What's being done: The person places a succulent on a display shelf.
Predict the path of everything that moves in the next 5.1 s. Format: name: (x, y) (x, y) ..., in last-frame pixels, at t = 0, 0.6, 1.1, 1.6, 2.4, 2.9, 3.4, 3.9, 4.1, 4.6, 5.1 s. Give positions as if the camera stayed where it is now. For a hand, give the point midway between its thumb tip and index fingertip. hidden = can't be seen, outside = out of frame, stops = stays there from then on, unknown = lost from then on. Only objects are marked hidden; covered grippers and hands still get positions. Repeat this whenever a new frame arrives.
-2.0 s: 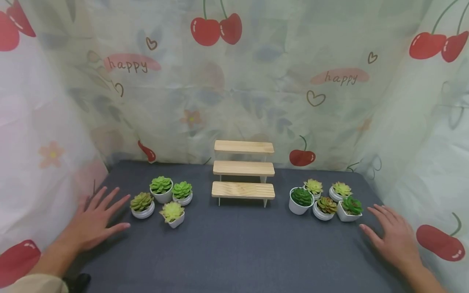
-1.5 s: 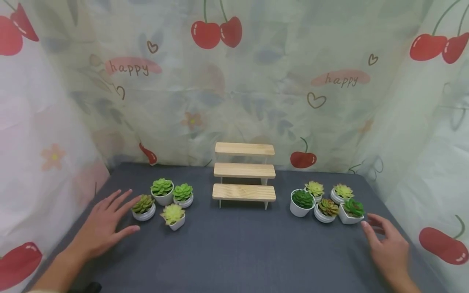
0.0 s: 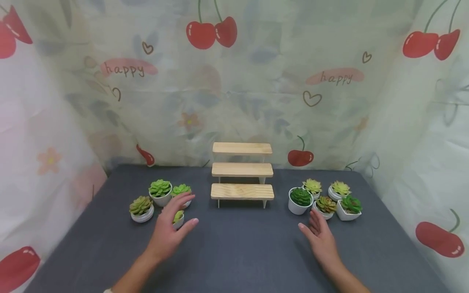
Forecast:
dark green succulent in round white pot: (300, 200) (299, 199) (298, 197) (297, 197) (290, 181) (286, 158) (282, 144) (271, 140) (266, 140) (255, 139) (248, 139)
left hand: (198, 204) (211, 192) (218, 187) stops
right hand: (304, 212) (301, 200) (299, 194) (297, 192) (291, 177) (286, 155) (283, 140) (272, 135) (267, 136) (258, 137) (251, 137)

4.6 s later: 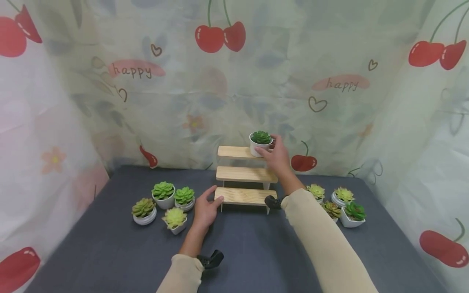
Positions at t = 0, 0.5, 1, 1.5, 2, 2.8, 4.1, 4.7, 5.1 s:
reddish-green succulent in low white pot: (331, 212) (331, 212) (331, 212) (331, 212) (331, 212) (331, 212) (329, 213) (326, 213) (318, 210)
right hand: (263, 141) (255, 140) (257, 136) (274, 132) (298, 141) (324, 186) (326, 206) (322, 208) (313, 204)

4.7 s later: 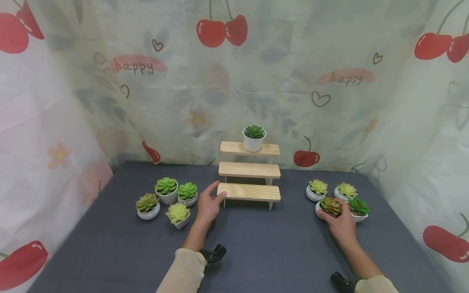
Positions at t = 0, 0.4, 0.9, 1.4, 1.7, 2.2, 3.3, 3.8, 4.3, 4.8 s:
reddish-green succulent in low white pot: (329, 209) (320, 206) (304, 192) (295, 168) (291, 150) (279, 142) (274, 140) stops
right hand: (324, 203) (316, 200) (298, 187) (291, 163) (287, 146) (275, 138) (278, 138) (282, 151) (287, 177) (302, 187)

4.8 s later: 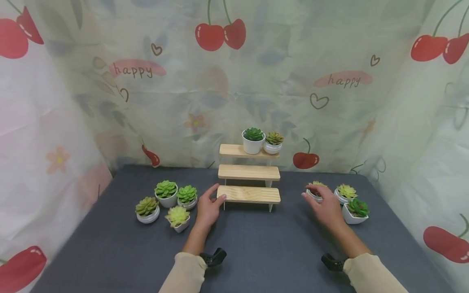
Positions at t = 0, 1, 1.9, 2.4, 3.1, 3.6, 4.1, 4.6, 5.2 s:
pale green succulent in low white pot: (316, 191) (317, 191) (314, 191) (306, 181) (283, 168) (273, 166) (257, 165) (253, 165) (252, 164)
right hand: (302, 188) (314, 183) (311, 188) (303, 177) (279, 165) (269, 164) (257, 164) (253, 164) (253, 165)

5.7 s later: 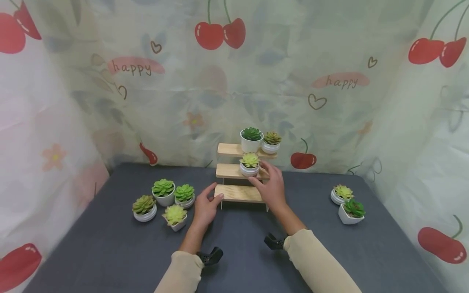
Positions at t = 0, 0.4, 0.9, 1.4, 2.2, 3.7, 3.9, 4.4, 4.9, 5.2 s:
green succulent in square white pot: (352, 212) (352, 212) (352, 212) (352, 212) (352, 211) (327, 211) (318, 209) (301, 201) (291, 180) (288, 169)
right hand: (254, 168) (268, 171) (296, 177) (325, 189) (350, 204) (324, 207) (316, 205) (300, 197) (288, 178) (285, 168)

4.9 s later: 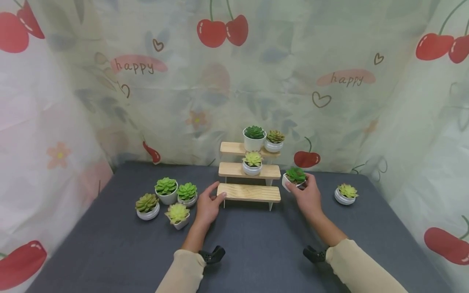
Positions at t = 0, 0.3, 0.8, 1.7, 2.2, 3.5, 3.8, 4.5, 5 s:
green succulent in square white pot: (294, 179) (291, 168) (281, 165) (273, 162) stops
right hand: (292, 177) (288, 167) (279, 164) (275, 164) (273, 162) (301, 161) (316, 162) (342, 174) (346, 186)

